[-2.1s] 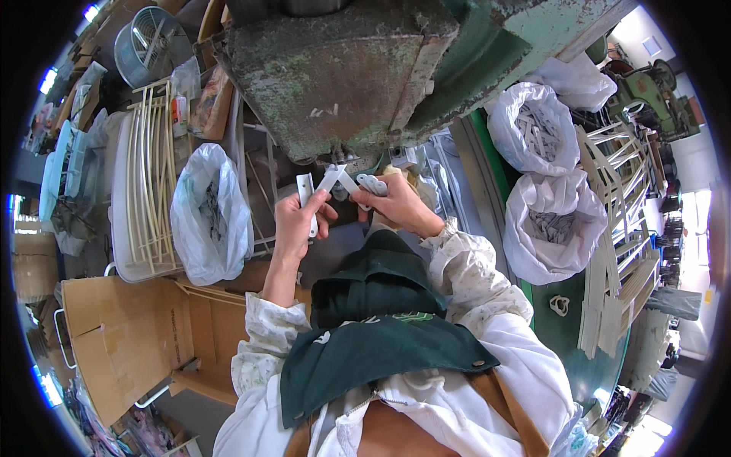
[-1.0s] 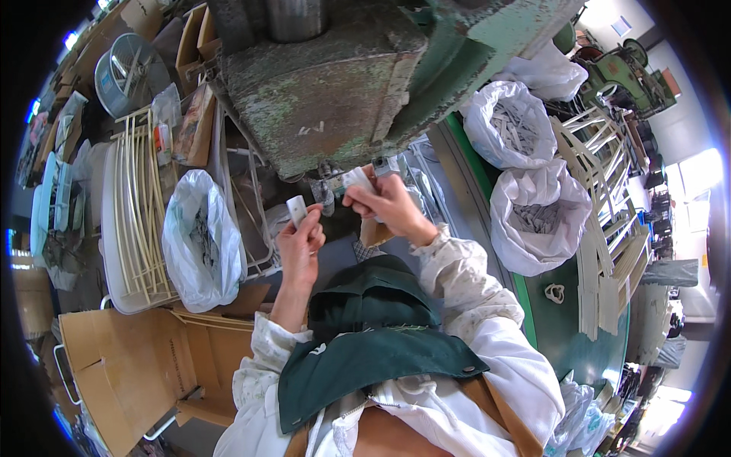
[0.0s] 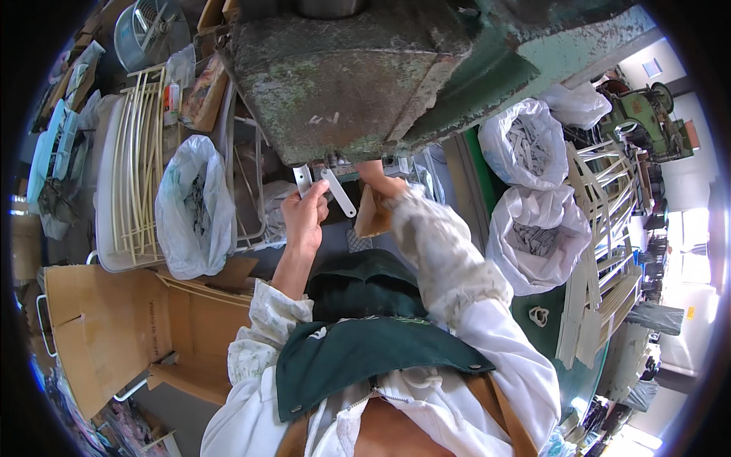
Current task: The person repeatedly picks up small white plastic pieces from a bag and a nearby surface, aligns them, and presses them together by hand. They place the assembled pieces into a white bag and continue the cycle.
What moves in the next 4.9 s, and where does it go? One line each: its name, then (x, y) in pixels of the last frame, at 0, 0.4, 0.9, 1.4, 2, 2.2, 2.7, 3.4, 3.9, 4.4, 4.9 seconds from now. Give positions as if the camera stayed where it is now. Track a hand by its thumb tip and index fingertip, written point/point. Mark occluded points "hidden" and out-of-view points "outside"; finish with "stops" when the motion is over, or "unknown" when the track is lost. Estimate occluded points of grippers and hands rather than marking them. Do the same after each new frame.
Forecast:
white flat strip: (304, 184) (297, 200) (305, 188) (299, 192) (315, 179) (314, 183) (315, 181) hidden hidden hidden hidden
small stack of white strips: hidden hidden hidden hidden (355, 181) (353, 194) (371, 190) (354, 175) (349, 174) hidden hidden
left hand: (320, 184)/(316, 193) (292, 201)/(313, 196) (306, 198)/(311, 194) (293, 199)/(304, 200) (313, 178)/(319, 196) (309, 184)/(316, 196) (303, 185)/(311, 192) (324, 195)/(333, 192) (325, 178)/(330, 180) (307, 187)/(308, 192) (232, 211)/(225, 208)
right hand: (350, 161)/(349, 155) (348, 149)/(348, 141) (346, 151)/(348, 139) (328, 169)/(330, 163) (337, 191)/(338, 199) (338, 197)/(341, 209) (349, 197)/(352, 207) (339, 175)/(347, 181) (345, 173)/(346, 183) (369, 168)/(363, 160) (376, 162)/(376, 155)

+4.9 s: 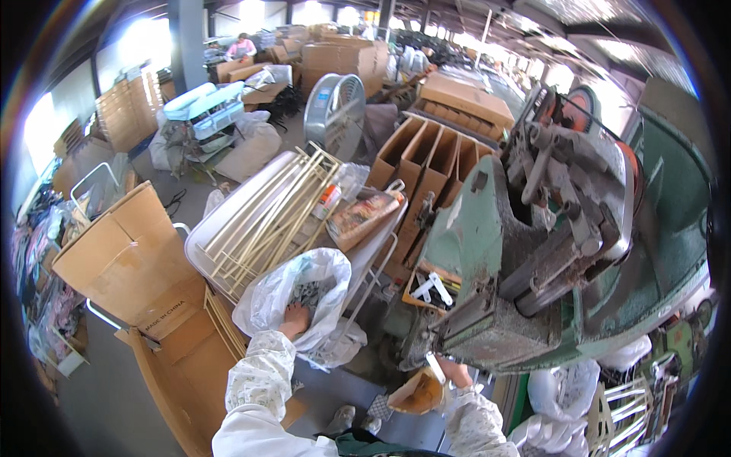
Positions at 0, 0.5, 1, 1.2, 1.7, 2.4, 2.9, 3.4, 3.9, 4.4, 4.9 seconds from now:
white flat strip: (435, 367) (435, 367) (435, 367) (435, 367) (435, 367) (435, 367) (435, 367) (429, 368) (422, 374) (424, 373) hidden
bunch of white strips: hidden hidden hidden hidden (297, 295) (363, 358) (387, 369) (390, 368) (393, 359) (389, 357) (372, 355)
white flat strip: hidden hidden hidden hidden hidden hidden (395, 376) (409, 372) (412, 363) (409, 361) hidden
left hand: (313, 318)/(309, 310) (305, 316)/(303, 313) (308, 317)/(306, 316) (300, 313)/(298, 307) (295, 283)/(299, 284) (362, 347)/(372, 348) (396, 368)/(404, 369) (400, 378)/(399, 376) (405, 364)/(402, 366) (403, 362)/(402, 363) (379, 360)/(383, 358)
right hand: (446, 360)/(448, 355) (431, 348)/(432, 342) (427, 348)/(429, 343) (428, 352)/(430, 346) (430, 351)/(432, 346) (437, 357)/(430, 352) (434, 357)/(441, 353) (430, 370)/(433, 370) (425, 376)/(422, 381) (428, 376)/(425, 381) (550, 394)/(544, 396)

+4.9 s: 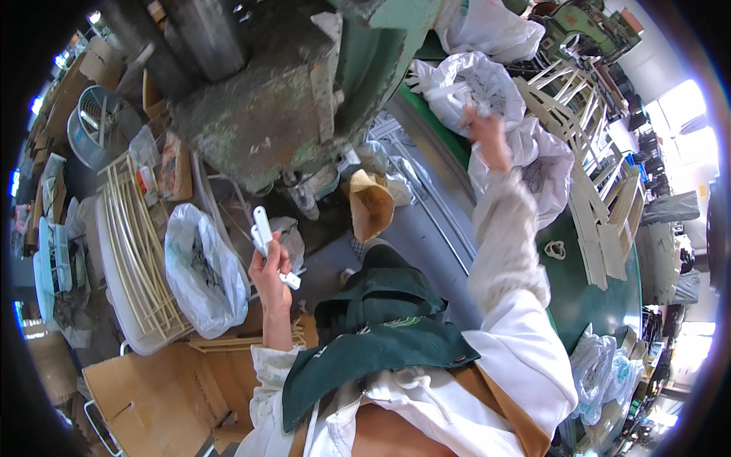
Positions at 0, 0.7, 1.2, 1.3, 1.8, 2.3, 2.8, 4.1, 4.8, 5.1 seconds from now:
small stack of white strips: (333, 186) (323, 183) (319, 180) (349, 160) (360, 232) hidden hidden (340, 192) (316, 191) (305, 191)
bunch of white strips: (267, 241) (293, 236) (302, 247) (309, 250) (316, 257) (286, 255) (282, 234) (276, 230) (301, 280) (297, 254)
white flat strip: hidden (291, 219) (302, 229) (314, 231) (323, 247) (295, 244) (292, 222) (295, 208) hidden hidden
left hand: (276, 238)/(280, 232) (293, 233)/(305, 230) (307, 243)/(317, 245) (315, 244)/(324, 248) (328, 252)/(328, 250) (296, 244)/(300, 235) (293, 224)/(299, 219) (294, 218)/(298, 222) (304, 271)/(309, 260) (291, 243)/(299, 236)
right hand: (469, 113)/(465, 120) (304, 189)/(310, 196) (320, 191)/(324, 194) (336, 191)/(334, 185) (347, 232)/(347, 239) (309, 171)/(312, 162) (310, 189)/(310, 171) (324, 208)/(331, 217) (448, 122)/(448, 121) (311, 191)/(311, 202)

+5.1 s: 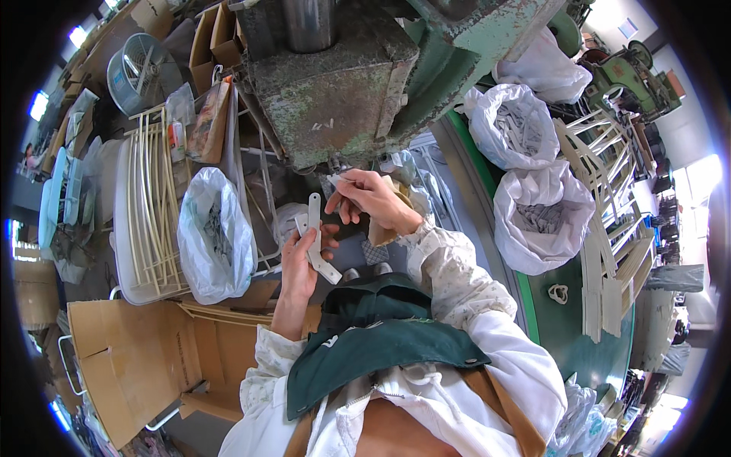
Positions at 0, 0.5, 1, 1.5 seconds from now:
left hand: (311, 229)/(320, 224) (326, 231)/(331, 231) (311, 231)/(316, 232) (313, 225)/(318, 227)
right hand: (342, 183)/(340, 194) (353, 208)/(350, 192) (354, 172)/(357, 170) (344, 161)/(344, 154)

